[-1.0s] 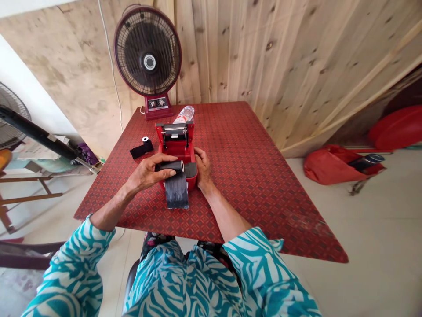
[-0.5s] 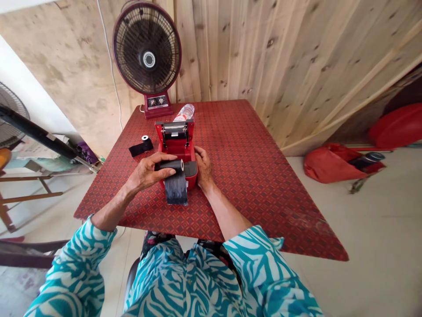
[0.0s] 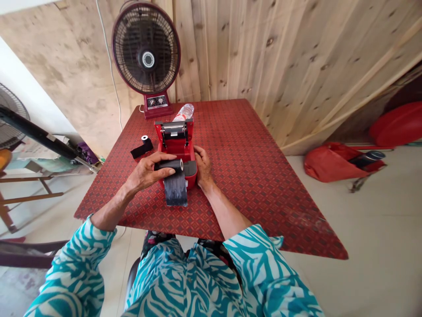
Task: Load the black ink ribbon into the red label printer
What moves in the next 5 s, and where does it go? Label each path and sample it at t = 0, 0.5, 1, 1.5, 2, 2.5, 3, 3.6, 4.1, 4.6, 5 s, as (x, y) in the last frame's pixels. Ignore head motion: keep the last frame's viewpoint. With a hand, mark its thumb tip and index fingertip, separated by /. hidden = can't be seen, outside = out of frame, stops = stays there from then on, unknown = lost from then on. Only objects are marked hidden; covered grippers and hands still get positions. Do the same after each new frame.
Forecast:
black ink ribbon roll: (170, 166) (167, 157) (175, 157) (176, 158) (168, 150) (177, 155) (175, 159) (178, 161) (175, 155) hidden hidden
left hand: (175, 172)/(176, 158) (169, 163)/(170, 150) (178, 160)/(182, 152) (175, 160)/(179, 158) (168, 153)/(170, 147) (173, 157)/(176, 152) (177, 152)/(180, 154) (177, 163)/(179, 166) (177, 170)/(178, 172) (164, 159)/(165, 161) (163, 156)/(160, 145)
right hand: (194, 152)/(192, 147) (194, 152)/(191, 147) (194, 152)/(190, 147) (194, 152)/(190, 147) (194, 153)/(191, 147) (194, 152)/(191, 147) (195, 152)/(192, 147) (196, 149)/(193, 147) (197, 122)/(190, 120) (191, 151)/(188, 150) (190, 152)/(192, 142)

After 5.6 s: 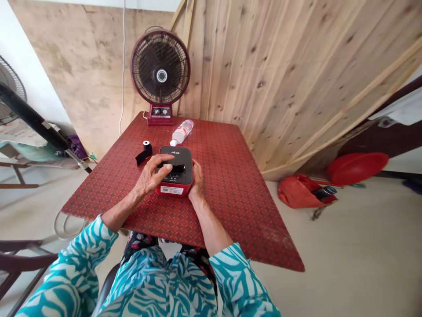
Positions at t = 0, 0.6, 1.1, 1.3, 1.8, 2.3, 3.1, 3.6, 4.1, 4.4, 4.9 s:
black ink ribbon roll: hidden hidden hidden hidden (173, 164) (173, 164) (175, 148) (135, 140) (139, 146) stops
black ink ribbon roll: (147, 149) (147, 149) (147, 149) (147, 149) (147, 149) (147, 149) (147, 149) (147, 149) (147, 149) (149, 147) (169, 159)
left hand: (172, 167)/(174, 160) (161, 155)/(163, 153) (158, 169)/(159, 157) (158, 170)/(161, 158) (156, 172)/(159, 158) (162, 163)/(166, 154) (172, 153)/(177, 143) (139, 140)/(135, 134) (144, 140)/(148, 136) (147, 146)/(152, 142) (166, 158)/(165, 151)

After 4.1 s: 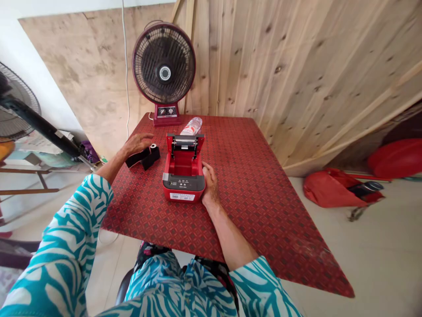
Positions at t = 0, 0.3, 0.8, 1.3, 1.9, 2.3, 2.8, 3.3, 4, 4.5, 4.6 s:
black ink ribbon roll: (154, 152) (155, 151) (177, 170) (194, 166) (190, 171) (190, 175) (189, 176) (181, 175) hidden hidden hidden
left hand: (150, 144)/(154, 140) (153, 149)/(158, 145) (173, 164)/(171, 155) (180, 167)/(187, 158) (186, 166)/(189, 164) (182, 173)/(183, 174) (181, 191)/(183, 192) (175, 194)/(188, 196) (172, 183)/(172, 175) (169, 170)/(170, 160) (169, 171)/(169, 159)
right hand: (204, 167)/(200, 164) (204, 167)/(199, 163) (202, 166)/(198, 161) (202, 165)/(197, 160) (202, 165)/(197, 160) (202, 166)/(198, 162) (202, 166)/(198, 162) (212, 137)/(204, 133) (201, 171)/(201, 162) stops

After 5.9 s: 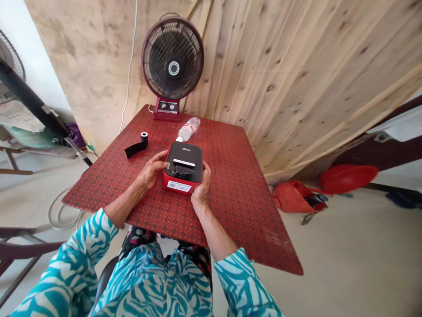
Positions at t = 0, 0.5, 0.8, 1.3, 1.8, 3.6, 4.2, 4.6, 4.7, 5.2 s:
red label printer with black lid: (183, 167) (183, 166) (183, 161) (183, 160) (182, 159) (182, 161) (182, 162) (182, 160) stops
black ink ribbon roll: (143, 141) (143, 141) (143, 141) (143, 141) (143, 141) (143, 141) (143, 141) (145, 139) (146, 136) (188, 155)
black ink ribbon roll: hidden hidden (184, 161) (184, 161) (188, 151) (163, 136) (162, 139) stops
left hand: (167, 165)/(170, 152) (166, 164)/(167, 151) (166, 163)/(167, 151) (168, 162)/(168, 150) (186, 151)/(191, 152) (159, 136)/(161, 131) (142, 138)/(140, 132) (149, 138)/(143, 133) (150, 137)/(143, 130) (185, 160)/(187, 153)

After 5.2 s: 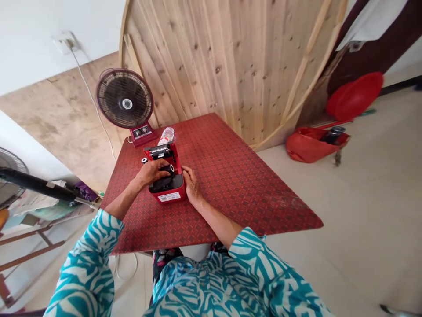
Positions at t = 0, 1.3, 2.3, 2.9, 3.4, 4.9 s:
black ink ribbon roll: (166, 170) (168, 178) (158, 174) hidden hidden (166, 168)
left hand: (169, 174)/(169, 167) (166, 179)/(168, 180) (168, 203)/(171, 198) (152, 175)/(151, 169) (156, 177)/(154, 166) (156, 185)/(158, 172)
right hand: (184, 171)/(180, 167) (185, 172)/(181, 168) (180, 147)/(174, 151) (181, 171)/(181, 163) (182, 173)/(180, 160) (189, 174)/(185, 171)

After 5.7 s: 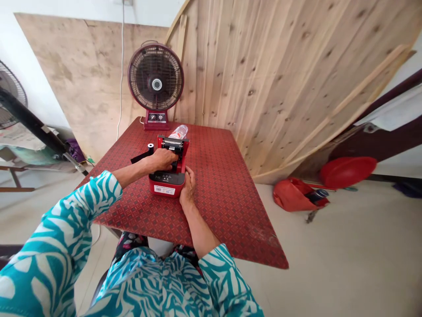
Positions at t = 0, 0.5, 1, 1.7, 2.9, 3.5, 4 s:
black ink ribbon roll: (173, 161) (150, 149) (134, 148) stops
black ink ribbon roll: (150, 150) (150, 150) (150, 150) (150, 148) (170, 133) (182, 150) (178, 174)
left hand: (169, 167)/(174, 164) (149, 153)/(155, 146) (138, 150)/(137, 144) (153, 151)/(156, 146) (151, 136)/(150, 129) (161, 153)/(168, 143) (161, 182)/(165, 168)

